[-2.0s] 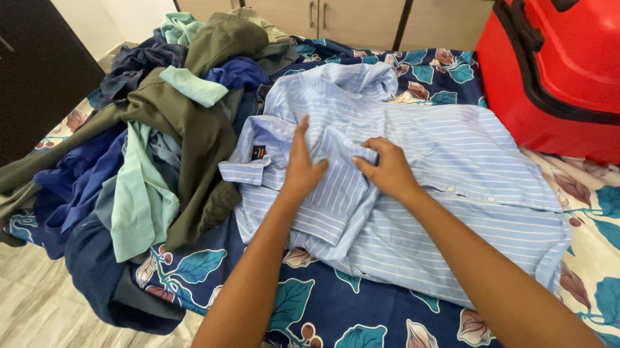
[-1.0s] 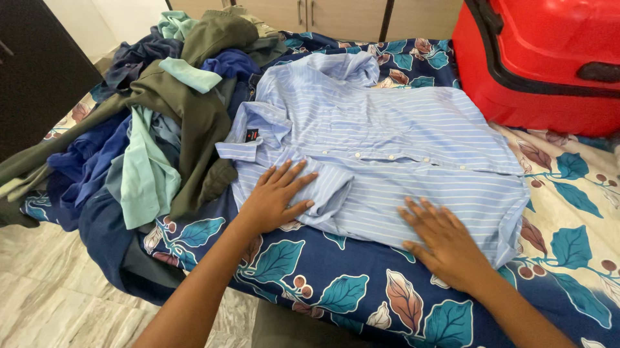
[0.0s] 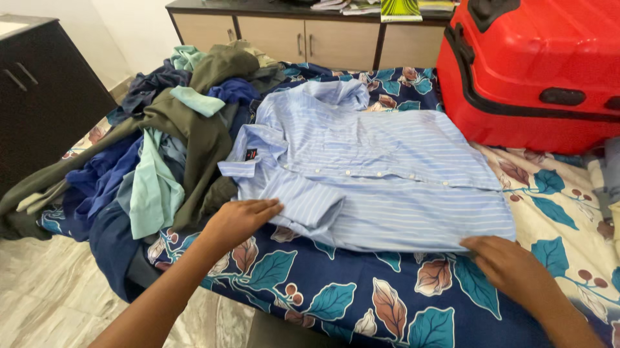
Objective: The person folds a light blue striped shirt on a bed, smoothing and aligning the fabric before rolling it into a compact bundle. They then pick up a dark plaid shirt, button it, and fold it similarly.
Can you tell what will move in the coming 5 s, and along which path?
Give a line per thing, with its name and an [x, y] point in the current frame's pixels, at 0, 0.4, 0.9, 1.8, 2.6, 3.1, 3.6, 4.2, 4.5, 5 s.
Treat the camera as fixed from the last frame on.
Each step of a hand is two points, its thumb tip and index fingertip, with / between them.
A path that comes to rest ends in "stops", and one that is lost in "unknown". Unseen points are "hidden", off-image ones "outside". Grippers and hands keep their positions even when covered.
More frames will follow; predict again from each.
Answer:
light blue striped shirt: [368, 174] [384, 202] [379, 187] [344, 149] [389, 191] [373, 187] [372, 190] [370, 186] [369, 189] [373, 193]
left hand: [261, 218]/[280, 204] [272, 282]/[287, 272] [331, 117]/[326, 106] [329, 122]/[317, 114] [306, 119]/[312, 128] [285, 130]/[298, 122] [299, 121]/[301, 128] [305, 121]/[299, 113] [288, 118]/[300, 121] [287, 121]/[294, 120]
right hand: [479, 261]/[465, 240] [531, 283]/[503, 280] [355, 115]/[349, 118] [370, 2]/[357, 3] [365, 152]/[354, 154] [324, 143]/[324, 141] [326, 135]/[321, 136] [337, 133]/[330, 132] [340, 146]/[330, 147] [336, 162]/[331, 157]

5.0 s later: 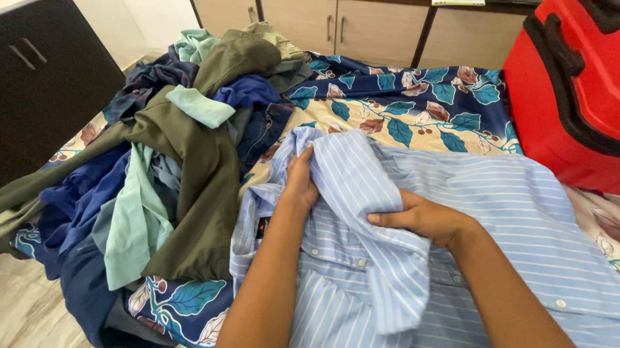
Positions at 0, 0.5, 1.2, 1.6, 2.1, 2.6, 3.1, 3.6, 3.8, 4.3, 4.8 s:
light blue striped shirt: [417, 256] [441, 266] [456, 288] [450, 289] [445, 296] [431, 286] [423, 287] [424, 291] [424, 290] [431, 278] [437, 281]
left hand: [311, 143]/[319, 139] [320, 157]/[290, 134] [328, 179]/[282, 146] [397, 260]/[404, 222] [396, 266]/[403, 230] [344, 201]/[355, 199] [349, 231]/[341, 190] [358, 233]/[349, 204] [382, 275]/[377, 233] [345, 183]/[345, 176] [386, 210]/[387, 183]
right hand: [373, 220]/[364, 202] [433, 337]/[406, 283] outside/[481, 332] outside/[475, 343] outside [390, 174]/[381, 169] [355, 192]/[348, 158] [395, 254]/[385, 220] [403, 248]/[393, 217] [471, 203]/[448, 187] [461, 200]/[445, 183]

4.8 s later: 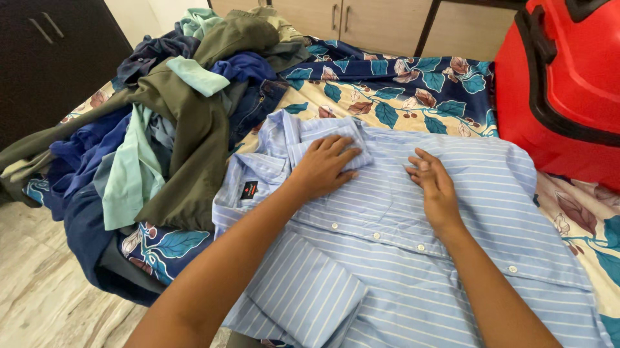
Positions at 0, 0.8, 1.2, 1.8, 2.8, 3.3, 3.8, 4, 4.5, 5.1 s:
light blue striped shirt: [397, 237] [397, 235] [397, 228] [400, 199] [385, 262] [393, 261] [394, 261] [395, 268] stops
left hand: [357, 174]/[359, 149] [345, 156]/[344, 126] [319, 150]/[319, 110] [319, 102]/[322, 83] [277, 333]/[289, 283] [383, 242]/[389, 212] [382, 246]/[388, 213] [381, 248]/[387, 214] [375, 247]/[378, 209] [336, 234]/[344, 201]
right hand: [421, 164]/[412, 153] [467, 173]/[476, 157] [450, 169]/[457, 136] [480, 136]/[484, 122] outside/[575, 325] [548, 219]/[566, 220] [582, 228]/[606, 227] [516, 213]/[534, 181] [356, 248]/[377, 205] [417, 253]/[431, 216]

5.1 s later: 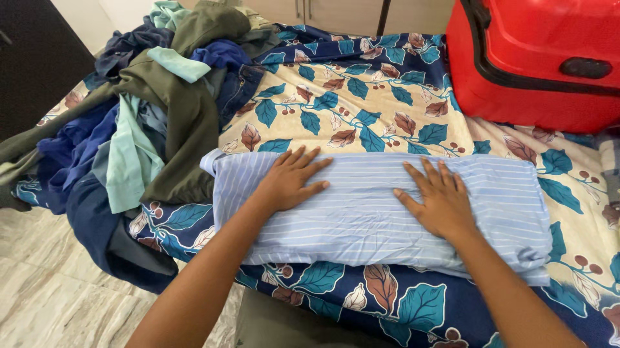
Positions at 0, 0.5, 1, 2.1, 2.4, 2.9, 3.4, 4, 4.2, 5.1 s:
light blue striped shirt: [378, 211] [376, 212] [376, 214] [423, 195] [457, 193] [459, 221] [456, 213] [456, 206] [453, 188] [391, 191]
left hand: [325, 185]/[330, 158] [271, 181]/[268, 149] [239, 186]/[233, 168] [372, 94]/[402, 96] [398, 125]/[417, 125] [437, 239]/[446, 214] [415, 194]/[421, 171] [359, 146]/[357, 131] [341, 141]/[354, 139] [347, 148]/[350, 143]
right hand: [396, 195]/[405, 163] [457, 195]/[472, 166] [344, 190]/[361, 147] [414, 138]/[417, 126] [498, 159]/[501, 146] [519, 193]/[551, 160] [421, 195]/[436, 169] [393, 229]/[396, 200] [387, 186]/[394, 162] [412, 143]/[398, 132]

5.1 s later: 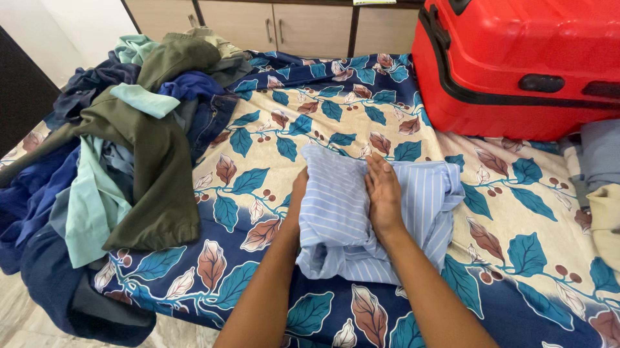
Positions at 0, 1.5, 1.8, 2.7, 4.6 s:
light blue striped shirt: [373, 215] [423, 225] [424, 226] [467, 218] hidden
left hand: [326, 174]/[329, 168] [407, 243]/[401, 188] [409, 267]/[413, 196] [463, 187]/[456, 168] [339, 177]/[344, 167]
right hand: [389, 166]/[375, 155] [428, 210]/[434, 182] [424, 212]/[442, 180] [486, 199]/[524, 171] [595, 143]/[602, 115]

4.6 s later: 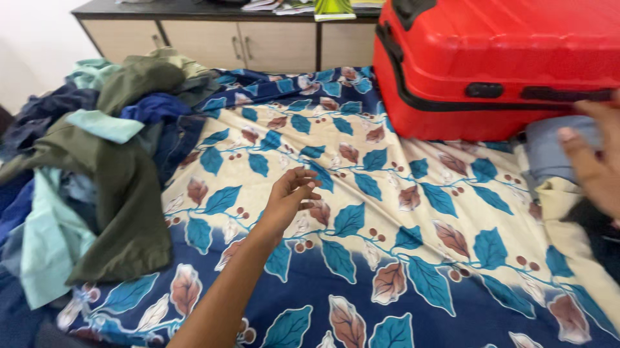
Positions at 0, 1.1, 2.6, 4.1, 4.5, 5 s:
dark plaid shirt: [50, 114] [50, 114] [182, 161] [400, 173] [398, 174] [381, 170]
left hand: [312, 185]/[317, 175] [154, 118]/[142, 110] [340, 211]/[340, 196] [274, 217]/[274, 198] [318, 168]/[310, 141] [262, 155]/[255, 148]
right hand: [526, 140]/[530, 116] [267, 193]/[269, 201] [282, 154]/[283, 152] [388, 218]/[388, 178] [350, 155]/[351, 147] [336, 183]/[344, 165]

